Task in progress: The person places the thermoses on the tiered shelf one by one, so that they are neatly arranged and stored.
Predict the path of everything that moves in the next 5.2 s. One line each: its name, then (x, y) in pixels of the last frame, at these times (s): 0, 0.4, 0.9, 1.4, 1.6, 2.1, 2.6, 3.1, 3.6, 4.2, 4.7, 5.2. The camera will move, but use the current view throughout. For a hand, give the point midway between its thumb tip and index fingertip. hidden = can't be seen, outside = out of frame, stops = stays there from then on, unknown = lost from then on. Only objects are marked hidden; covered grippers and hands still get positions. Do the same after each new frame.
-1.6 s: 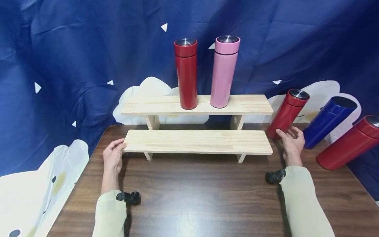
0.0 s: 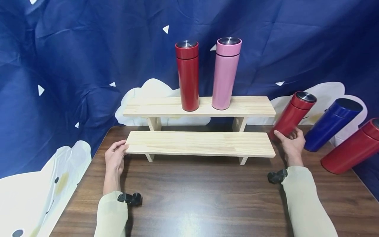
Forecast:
red thermos: (293, 117) (298, 115) (303, 111) (304, 108) (305, 107) (307, 103) (312, 98) (320, 92) (321, 85) (308, 77) (296, 72) (286, 72)
right hand: (288, 128) (290, 127) (292, 125) (292, 123) (293, 122) (294, 118) (299, 114) (304, 109) (301, 103) (289, 98) (279, 94) (271, 92)

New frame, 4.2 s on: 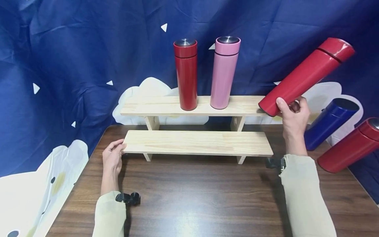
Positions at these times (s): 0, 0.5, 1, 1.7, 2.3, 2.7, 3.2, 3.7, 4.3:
red thermos: (306, 77) (295, 72) (284, 72) (268, 72) (263, 72) stops
right hand: (287, 98) (277, 94) (270, 92) (261, 90) (258, 89) (258, 89) (258, 89) (262, 92) (275, 96)

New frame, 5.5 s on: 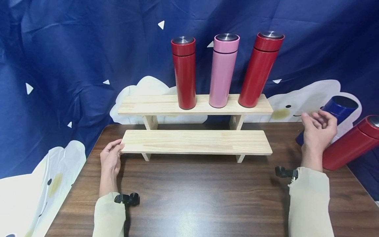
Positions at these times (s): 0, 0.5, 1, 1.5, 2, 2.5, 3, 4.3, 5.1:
blue thermos: (330, 116) (330, 116) (326, 121) (327, 120) (328, 120) (326, 119) (322, 118) (325, 111) (327, 106)
right hand: (314, 113) (322, 123) (320, 129) (318, 130) (317, 133) (318, 133) (313, 130) (307, 121) (308, 119)

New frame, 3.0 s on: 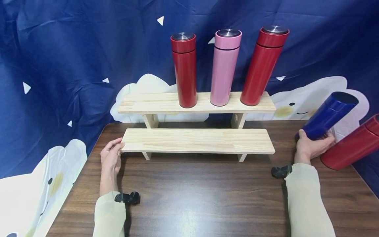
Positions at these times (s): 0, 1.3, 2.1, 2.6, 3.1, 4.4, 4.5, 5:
blue thermos: (327, 117) (332, 110) (334, 105) (328, 100) (318, 96) (279, 92) (275, 92) (261, 93)
right hand: (318, 129) (312, 120) (313, 117) (305, 115) (297, 113) (265, 111) (263, 111) (251, 112)

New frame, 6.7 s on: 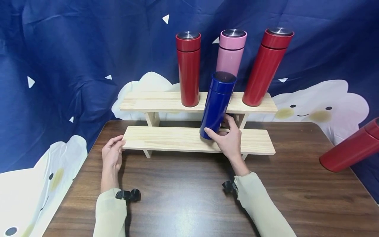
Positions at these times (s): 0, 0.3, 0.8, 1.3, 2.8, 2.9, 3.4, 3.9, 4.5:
blue thermos: (217, 106) (212, 108) (207, 113) stops
right hand: (217, 121) (213, 123) (210, 127) (210, 127) (226, 123) (230, 122) (262, 118) (313, 119) (356, 134)

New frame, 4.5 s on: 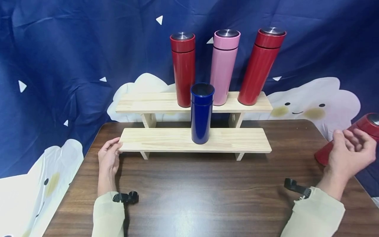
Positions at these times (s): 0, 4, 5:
red thermos: (355, 134) (340, 126) (325, 115)
right hand: (349, 130) (324, 134) (308, 125)

